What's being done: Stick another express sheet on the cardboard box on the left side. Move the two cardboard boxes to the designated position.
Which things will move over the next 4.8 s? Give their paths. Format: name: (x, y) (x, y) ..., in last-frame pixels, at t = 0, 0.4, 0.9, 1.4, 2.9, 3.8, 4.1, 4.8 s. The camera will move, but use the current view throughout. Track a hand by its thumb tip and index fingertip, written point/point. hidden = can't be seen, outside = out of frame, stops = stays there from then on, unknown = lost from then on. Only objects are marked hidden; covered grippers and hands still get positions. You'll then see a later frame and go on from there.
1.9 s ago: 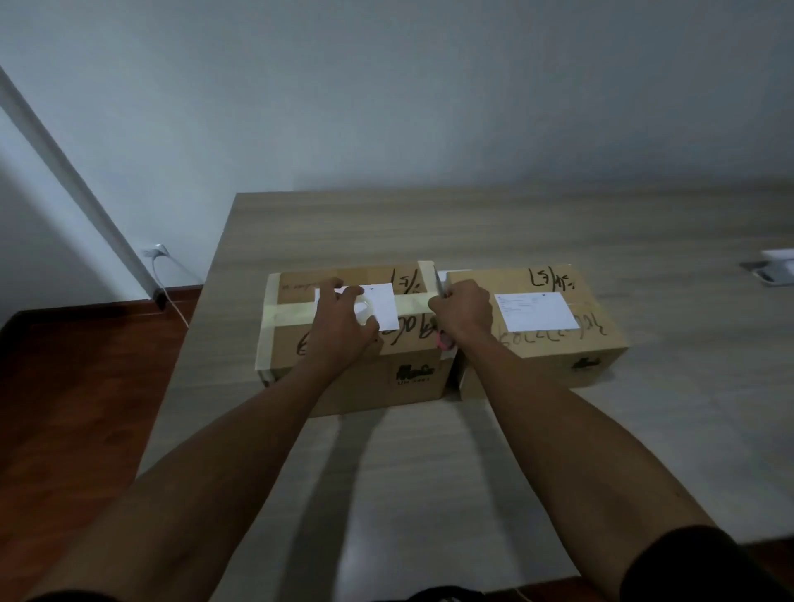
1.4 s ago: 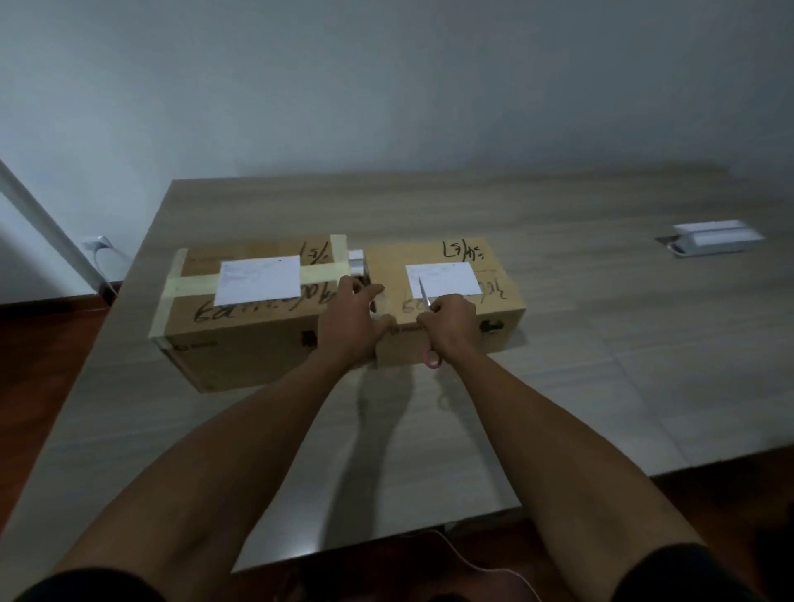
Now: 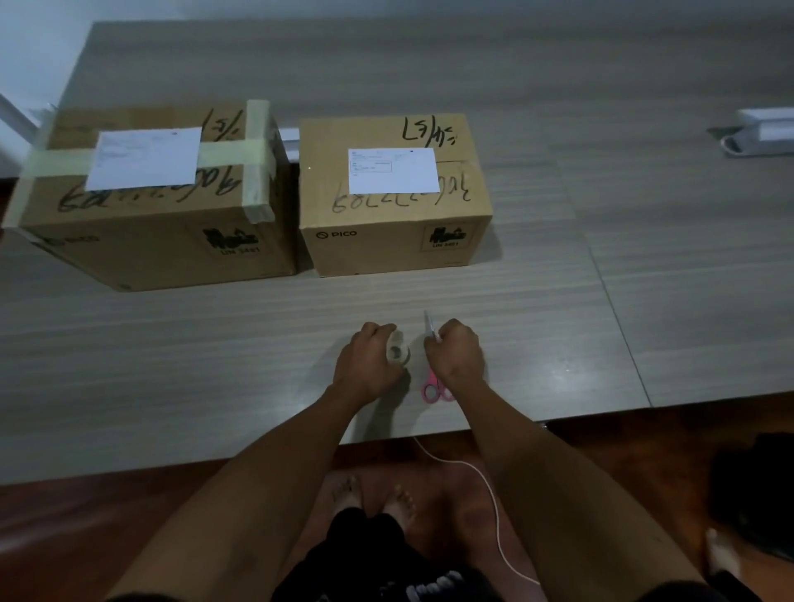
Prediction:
smaller cardboard box with label: (392, 192) (392, 192) (392, 190) (391, 194) (212, 29) hidden hidden hidden
left hand: (404, 369)/(393, 332) (368, 281)/(343, 258) (339, 194)/(312, 174) (327, 184)/(302, 194) outside unknown
right hand: (432, 337)/(441, 341) (449, 248)/(472, 244) (449, 186)/(477, 182) (444, 175)/(478, 182) outside unknown

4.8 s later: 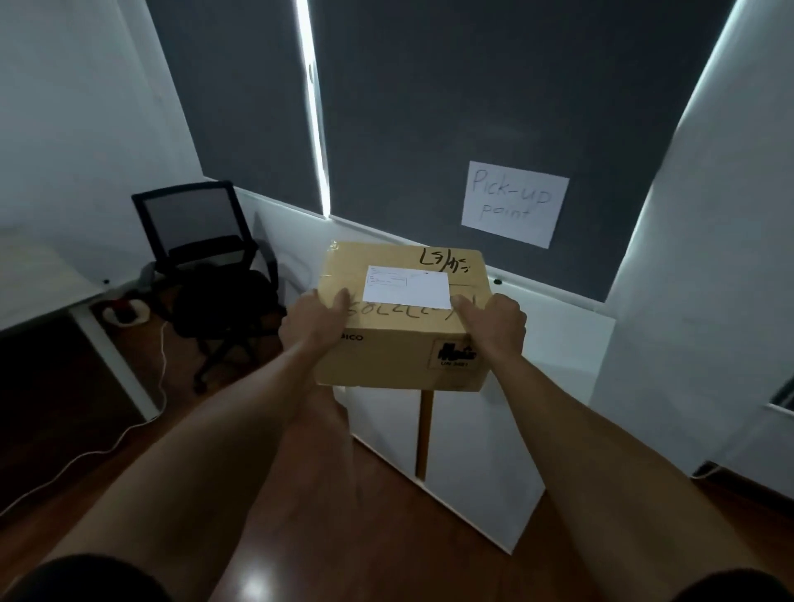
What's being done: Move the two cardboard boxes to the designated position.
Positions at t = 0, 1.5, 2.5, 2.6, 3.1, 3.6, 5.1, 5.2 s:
smaller cardboard box with label: (403, 314) (400, 235) (404, 230) (404, 230) (400, 231) hidden hidden hidden
left hand: (344, 287)/(324, 299) (381, 224)/(380, 229) (387, 216)/(386, 218) (398, 217)/(397, 214) (483, 249)/(489, 242) (697, 414)/(719, 399) unknown
right hand: (456, 294)/(475, 311) (433, 238)/(444, 245) (442, 228)/(466, 238) (448, 228)/(464, 238) (515, 268)/(536, 281) (776, 502)/(791, 534) unknown

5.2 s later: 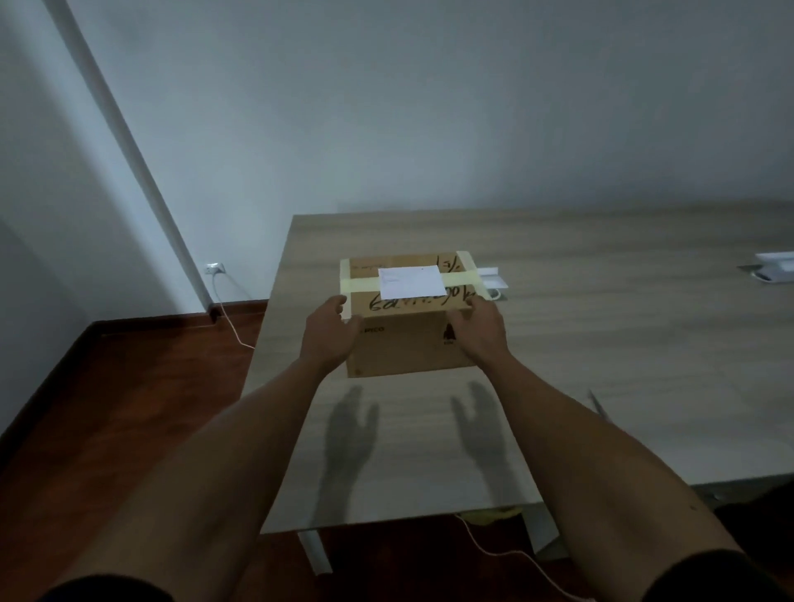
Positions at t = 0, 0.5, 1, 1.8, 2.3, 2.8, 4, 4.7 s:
large cardboard box with masking tape: (408, 313) (411, 310) (409, 311) (397, 277) (310, 291) (149, 386) hidden hidden
left hand: (359, 315)/(344, 300) (372, 296)/(350, 286) (373, 295)/(345, 290) (350, 249)/(319, 244) (243, 274)/(205, 274) (11, 429)/outside unknown
right hand: (453, 311)/(461, 308) (461, 286)/(473, 285) (458, 285)/(473, 278) (455, 240)/(471, 243) (366, 245)/(383, 247) (213, 307)/(237, 294) unknown

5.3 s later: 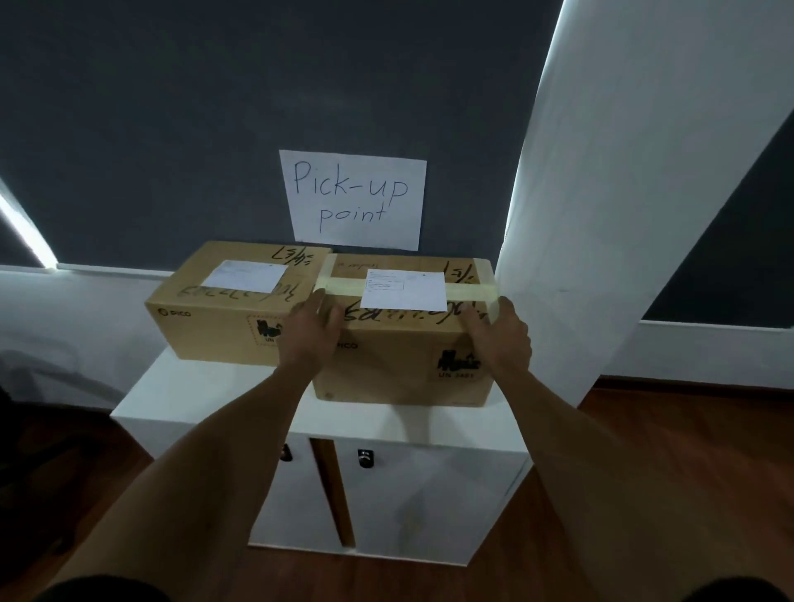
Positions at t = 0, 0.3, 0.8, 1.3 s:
large cardboard box with masking tape: (404, 328) (395, 311) (394, 299) (393, 297)
left hand: (338, 302)/(326, 298) (332, 288)/(323, 279) (333, 277)/(324, 265) (334, 277)/(324, 266)
right hand: (466, 304)/(492, 305) (455, 290)/(485, 289) (451, 277)/(477, 277) (450, 274)/(475, 280)

